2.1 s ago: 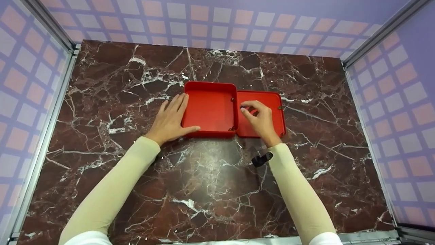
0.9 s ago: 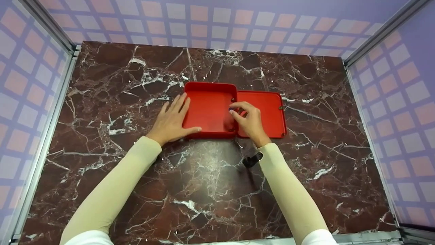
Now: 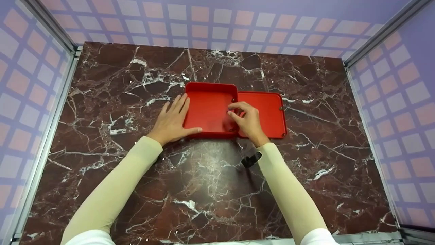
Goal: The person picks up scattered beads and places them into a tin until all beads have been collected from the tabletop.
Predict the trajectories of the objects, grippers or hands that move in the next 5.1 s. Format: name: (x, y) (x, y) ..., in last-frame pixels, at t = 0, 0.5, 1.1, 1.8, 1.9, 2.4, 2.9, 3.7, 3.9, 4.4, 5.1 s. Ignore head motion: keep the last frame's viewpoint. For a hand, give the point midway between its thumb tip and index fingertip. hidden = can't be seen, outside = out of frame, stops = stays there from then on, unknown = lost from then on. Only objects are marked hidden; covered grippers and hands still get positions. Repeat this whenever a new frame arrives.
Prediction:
dark blue bead: (228, 110) (234, 122) stops
right hand: (226, 107) (231, 106) (246, 106) (264, 106) (267, 107) (277, 111) (283, 118) (283, 128) (282, 130) (279, 129) (277, 128)

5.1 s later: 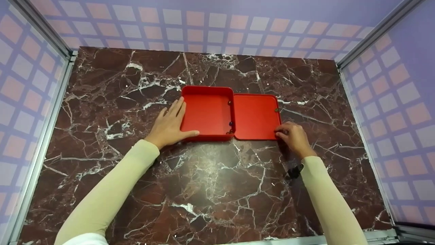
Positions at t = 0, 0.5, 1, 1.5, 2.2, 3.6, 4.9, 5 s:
reddish-brown bead: (276, 131) (273, 129) (262, 123) (249, 116) (235, 114) (226, 114) (220, 113) (219, 112)
right hand: (273, 129) (270, 127) (259, 121) (247, 114) (232, 112) (224, 111) (220, 110) (220, 110)

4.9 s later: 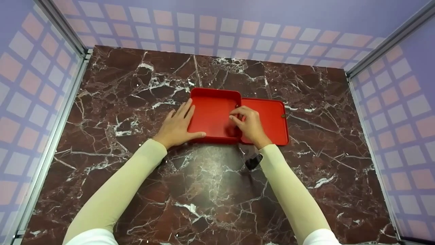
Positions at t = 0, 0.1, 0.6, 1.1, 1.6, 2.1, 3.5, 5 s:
reddish-brown bead: (230, 115) (229, 114) (236, 132) stops
right hand: (227, 113) (227, 112) (227, 110) (233, 109) (241, 109) (253, 110) (274, 114) (280, 115)

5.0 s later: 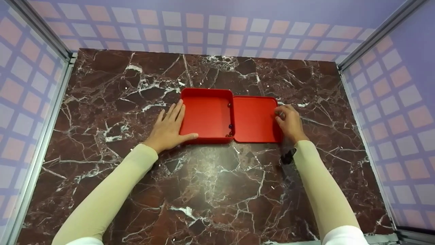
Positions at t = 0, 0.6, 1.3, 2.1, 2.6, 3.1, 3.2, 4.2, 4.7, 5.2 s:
dark green bead: (277, 114) (276, 113) (275, 111) (272, 111) (265, 107) (251, 104) (249, 104) (229, 103) (221, 103) (221, 106)
right hand: (273, 111) (273, 111) (272, 110) (269, 109) (262, 105) (247, 102) (245, 101) (226, 101) (219, 101) (219, 103)

